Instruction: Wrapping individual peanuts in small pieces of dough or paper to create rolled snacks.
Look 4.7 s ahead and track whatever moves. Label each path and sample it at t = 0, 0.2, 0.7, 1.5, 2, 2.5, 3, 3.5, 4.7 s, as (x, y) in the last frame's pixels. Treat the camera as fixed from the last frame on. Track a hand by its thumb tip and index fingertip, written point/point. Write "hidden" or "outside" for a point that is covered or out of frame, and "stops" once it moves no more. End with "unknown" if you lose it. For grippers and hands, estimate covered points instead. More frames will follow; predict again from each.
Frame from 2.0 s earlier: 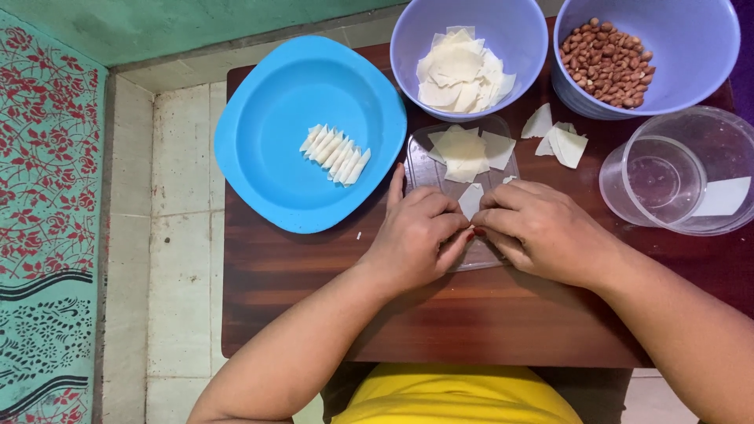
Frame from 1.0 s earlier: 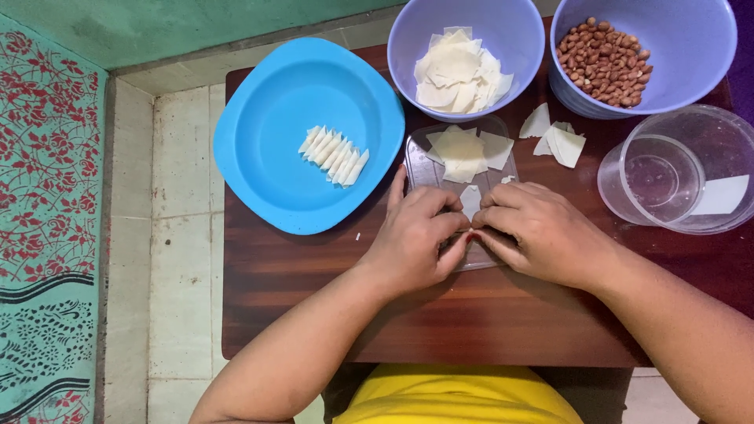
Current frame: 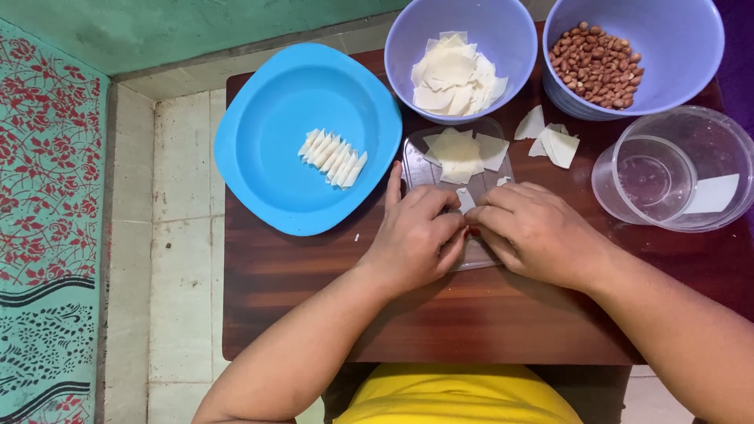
small white dough wrapper: (465, 203) (466, 205) (465, 204) (464, 205) (467, 211) (470, 213) (470, 212) (474, 215) (475, 219)
right hand: (476, 223)/(476, 218) (476, 229)/(479, 222) (475, 223)/(478, 220) (475, 225)/(477, 218) (476, 228)/(482, 225) (478, 228)/(489, 227) (479, 227)/(483, 223) (492, 206)/(485, 200) (483, 208)/(491, 209)

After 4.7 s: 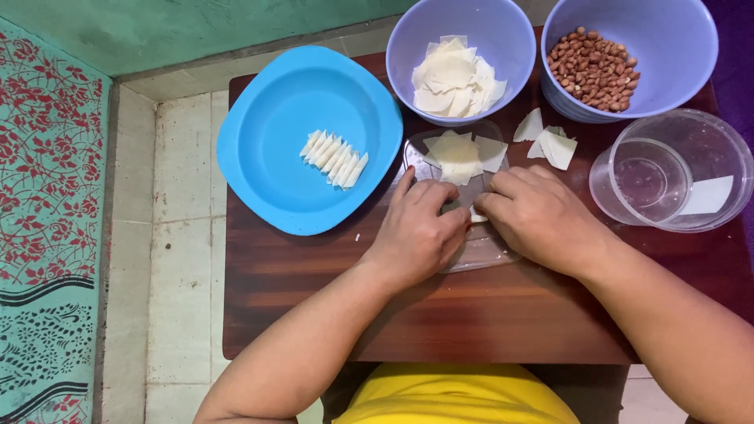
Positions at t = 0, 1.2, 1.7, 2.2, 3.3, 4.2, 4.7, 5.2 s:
small white dough wrapper: (476, 217) (472, 220) (474, 220) (475, 222) hidden (312, 124) (311, 126) (311, 130)
left hand: (465, 220)/(466, 214) (466, 223)/(465, 215) (467, 222)/(471, 213) (466, 228)/(468, 221) (364, 181)/(372, 162) (305, 135)/(305, 119) stops
right hand: (484, 206)/(492, 207) (492, 224)/(496, 226) (490, 236)/(494, 227) (483, 233)/(479, 222) (493, 245)/(472, 216) (507, 186)/(498, 173) (503, 191)/(494, 179) (502, 192)/(493, 181)

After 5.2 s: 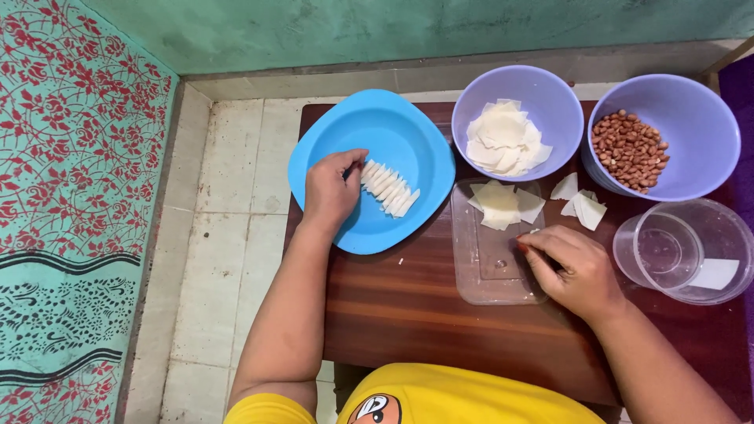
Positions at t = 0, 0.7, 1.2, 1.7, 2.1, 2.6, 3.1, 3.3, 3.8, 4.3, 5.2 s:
small white dough wrapper: hidden hidden hidden hidden hidden hidden hidden hidden (499, 248) (494, 248) (504, 266)
small stack of dough wrappers: hidden hidden hidden hidden hidden hidden (520, 100) (526, 148) (523, 226) (504, 219) (504, 215)
left hand: (356, 170)/(362, 154) (362, 165)/(367, 151) (375, 161)/(378, 148) (505, 150)/(510, 135) (504, 143)/(507, 137) (502, 149)/(511, 135) (495, 104)/(516, 83) (492, 137)/(510, 116) (490, 221)/(510, 212) (489, 265)/(486, 261) (492, 277)/(486, 267)
right hand: (528, 251)/(522, 240) (521, 247)/(516, 245) (525, 247)/(520, 244) (532, 243)/(527, 239) (530, 247)/(524, 247) (527, 247)/(522, 245) (530, 250)/(525, 246) (532, 250)/(525, 246) (528, 249)/(523, 244) (506, 259)/(499, 237) (531, 267)/(520, 256)

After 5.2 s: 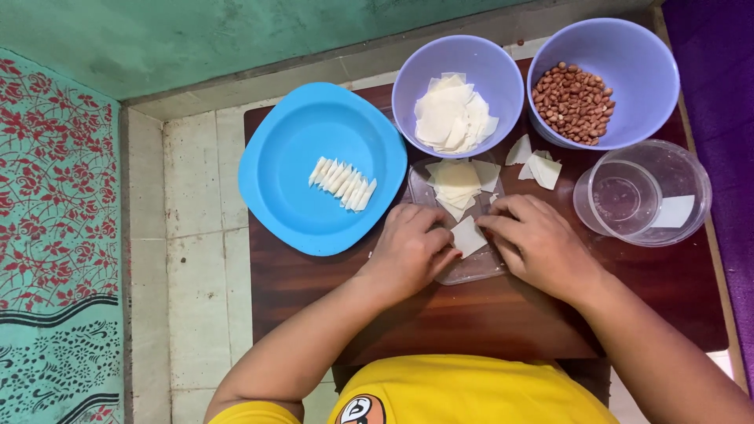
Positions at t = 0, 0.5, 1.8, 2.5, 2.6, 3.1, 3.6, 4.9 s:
small white dough wrapper: (467, 237) (464, 235) (459, 232) (461, 228) (461, 229) (457, 224) stops
left hand: (458, 250)/(451, 242) (445, 232)/(455, 221) (451, 257)/(454, 244) (451, 255)/(461, 230) (452, 255)/(452, 238) stops
right hand: (494, 233)/(482, 224) (509, 243)/(487, 236) (558, 108)/(538, 91) (571, 116)/(561, 106) (542, 187)/(521, 180) (465, 242)/(463, 246) (475, 241)/(465, 245) (466, 244)/(463, 238)

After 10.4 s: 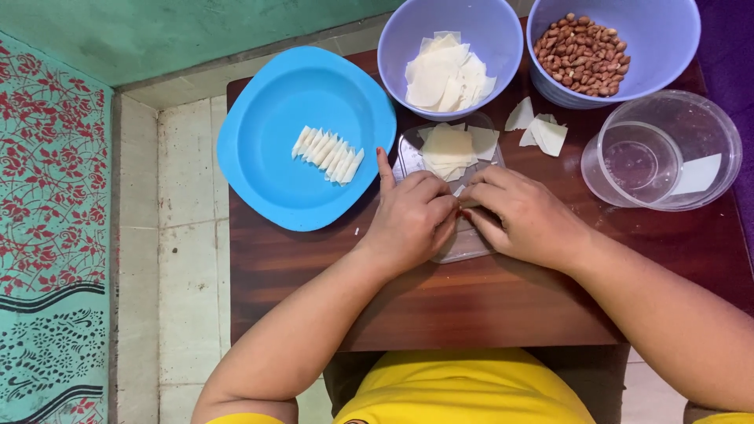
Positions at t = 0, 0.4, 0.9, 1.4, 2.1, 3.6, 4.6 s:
small white dough wrapper: (458, 193) (460, 197) (460, 204) (465, 211) (461, 207) (469, 209) (475, 210)
left hand: (457, 206)/(453, 204) (456, 211)/(453, 206) (457, 221)/(454, 215) (459, 218)/(458, 212) (458, 214)/(458, 206) (458, 208)/(453, 202) (461, 221)/(463, 234)
right hand: (467, 209)/(469, 202) (466, 214)/(472, 209) (468, 218)/(476, 217) (472, 231)/(477, 210) (470, 223)/(472, 211) (477, 216)/(462, 196) (471, 225)/(463, 209)

